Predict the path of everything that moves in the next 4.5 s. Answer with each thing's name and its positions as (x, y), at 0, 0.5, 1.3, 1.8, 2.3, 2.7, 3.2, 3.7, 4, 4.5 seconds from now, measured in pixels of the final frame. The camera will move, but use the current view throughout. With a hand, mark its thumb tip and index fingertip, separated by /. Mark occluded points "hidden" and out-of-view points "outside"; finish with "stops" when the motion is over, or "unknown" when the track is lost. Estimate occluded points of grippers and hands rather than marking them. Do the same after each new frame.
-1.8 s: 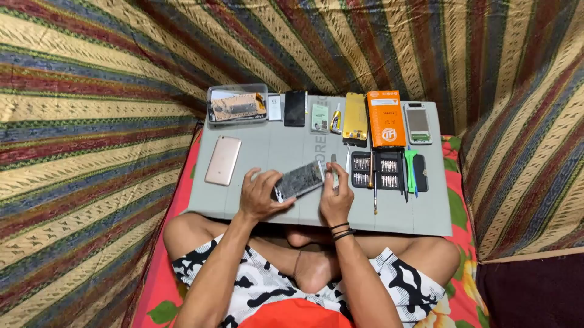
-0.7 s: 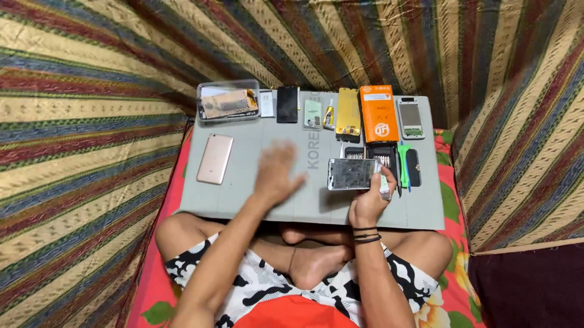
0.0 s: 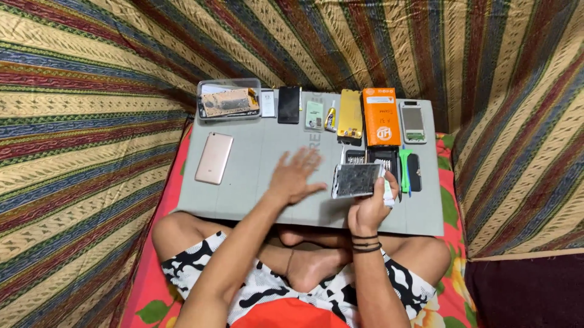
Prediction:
disassembled phone frame: (357, 180) (334, 188) (315, 193) (309, 197) stops
flat grey metal pry tool: (386, 188) (369, 187) (353, 190) (343, 190) stops
left hand: (328, 186)/(320, 157) (300, 204)/(319, 171) (276, 171)/(254, 146) (268, 160)/(247, 137) (271, 159)/(253, 134) (274, 169)/(255, 146) (275, 160)/(253, 137) (278, 162)/(255, 135) (247, 132)/(248, 114) (236, 80)/(235, 75)
right hand: (384, 179)/(389, 175) (363, 181)/(369, 178) (344, 182)/(348, 177) (335, 186)/(338, 179) stops

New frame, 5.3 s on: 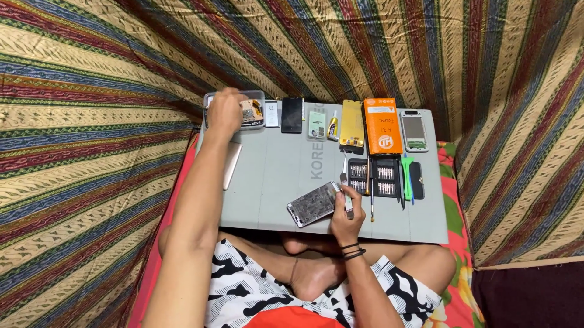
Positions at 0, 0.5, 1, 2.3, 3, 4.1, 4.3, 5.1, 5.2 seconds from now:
disassembled phone frame: (313, 205) (315, 204) (316, 202) (303, 176) (304, 176) (306, 176) (306, 176) (295, 179) (297, 181)
flat grey metal pry tool: (347, 198) (350, 197) (351, 196) (342, 187) (389, 182) stops
green plastic scraper: (406, 174) (406, 174) (406, 174) (406, 174) (406, 174) (406, 174) (413, 176) (399, 165) (393, 168)
blue plastic spudger: (412, 191) (412, 191) (412, 191) (412, 191) hidden hidden hidden (382, 168) (377, 169)
left hand: (240, 106)/(246, 101) (247, 108)/(241, 112) (293, 165)/(293, 157) (298, 178)/(291, 176) (295, 179)/(286, 171) (296, 191)/(297, 187) (296, 191)/(298, 187) (311, 202)/(305, 200) (307, 199)/(303, 198)
right hand: (339, 193)/(341, 186) (341, 192)/(343, 185) (343, 192)/(345, 186) (337, 194)/(346, 177) (385, 185)/(398, 184) (412, 188)/(416, 183) (413, 189)/(417, 184) (409, 168)/(403, 170) (400, 170)/(394, 165)

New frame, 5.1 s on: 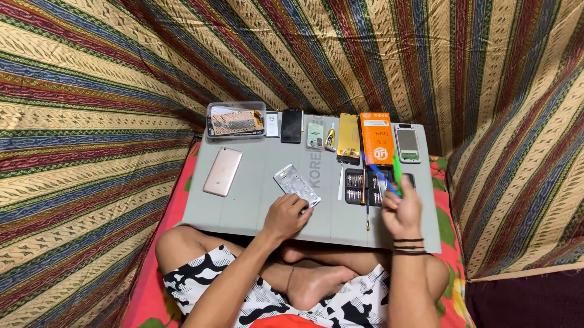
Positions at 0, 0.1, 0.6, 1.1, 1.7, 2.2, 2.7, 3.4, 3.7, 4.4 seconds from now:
green plastic scraper: (397, 171) (391, 175) (412, 184) (410, 185) (403, 189) (389, 181) (316, 208) (311, 200) (312, 202) (306, 195)
blue plastic spudger: (381, 176) (375, 177) (425, 193) (421, 185) (406, 186) stops
left hand: (312, 209)/(306, 207) (308, 206)/(304, 205) (306, 204)/(305, 203) (307, 206)/(306, 205) (307, 207)/(306, 206) (289, 182)/(283, 166) (294, 185)/(284, 167) stops
right hand: (405, 176)/(400, 179) (397, 179)/(392, 175) (414, 194)/(416, 190) (410, 194)/(415, 187) (406, 200)/(408, 194) (391, 193)/(395, 185) (320, 217)/(321, 209) (316, 208)/(317, 202) (318, 210)/(319, 205) (313, 205)/(313, 199)

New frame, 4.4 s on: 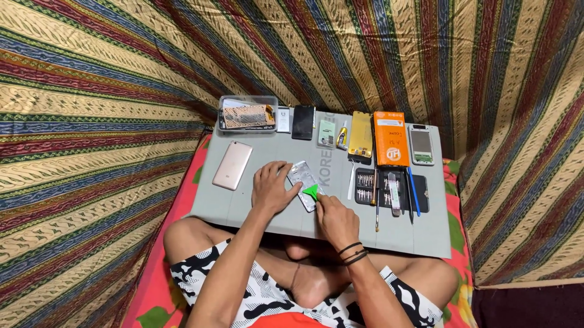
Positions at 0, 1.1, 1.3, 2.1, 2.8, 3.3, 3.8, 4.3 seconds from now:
green plastic scraper: (314, 195) (310, 187) (314, 194) (310, 185) (307, 177) stops
right hand: (320, 205)/(320, 199) (316, 196)/(316, 191) (320, 203)/(321, 198) (315, 193)/(315, 189) (313, 184)/(313, 181) (311, 182)/(312, 179) (314, 185)/(314, 181) (314, 186)/(316, 183)

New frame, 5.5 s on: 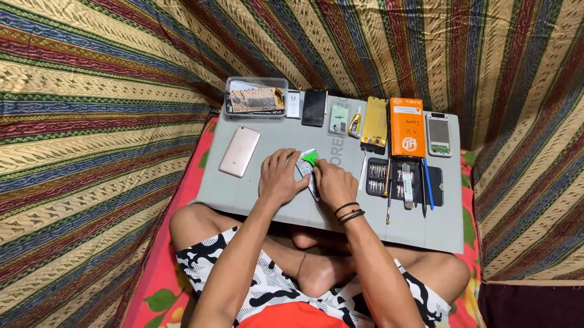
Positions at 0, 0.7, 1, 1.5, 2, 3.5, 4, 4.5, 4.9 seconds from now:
green plastic scraper: (312, 161) (311, 161) (320, 174) (331, 195) (331, 196) (315, 175) (309, 166) (325, 195) (313, 177)
left hand: (309, 176)/(299, 153) (310, 175)/(299, 153) (310, 174)/(299, 153) (308, 175)/(299, 153) (306, 173)/(299, 153) (299, 173)/(300, 152) stops
right hand: (318, 169)/(319, 166) (319, 167)/(321, 166) (326, 182)/(328, 181) (338, 205)/(337, 199) (338, 204)/(337, 200) (322, 182)/(323, 181) (314, 174)/(318, 175) (330, 205)/(334, 203) (318, 185)/(320, 183)

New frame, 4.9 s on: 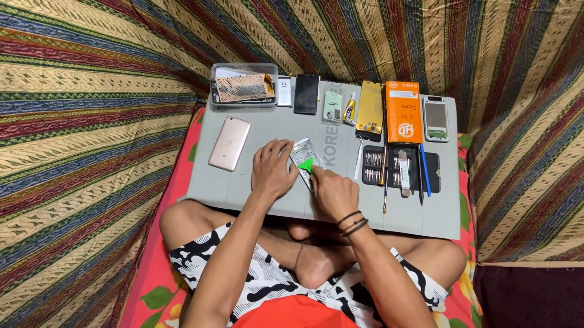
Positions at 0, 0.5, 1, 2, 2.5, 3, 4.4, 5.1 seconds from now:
green plastic scraper: (308, 168) (300, 154) (331, 171) (329, 180) (324, 180) (322, 179) (350, 173) (348, 176)
left hand: (292, 165)/(292, 143) (292, 165)/(291, 144) (286, 160)/(289, 148) (330, 159)/(330, 155) (325, 162)/(325, 159) (328, 169)/(328, 164) (244, 89)/(255, 64) (319, 185)/(314, 163)
right hand: (314, 176)/(316, 174) (307, 164)/(308, 161) (340, 174)/(326, 170) (339, 181)/(326, 177) (336, 186)/(323, 179) (327, 182)/(312, 184) (350, 178)/(343, 177) (348, 181)/(341, 179)

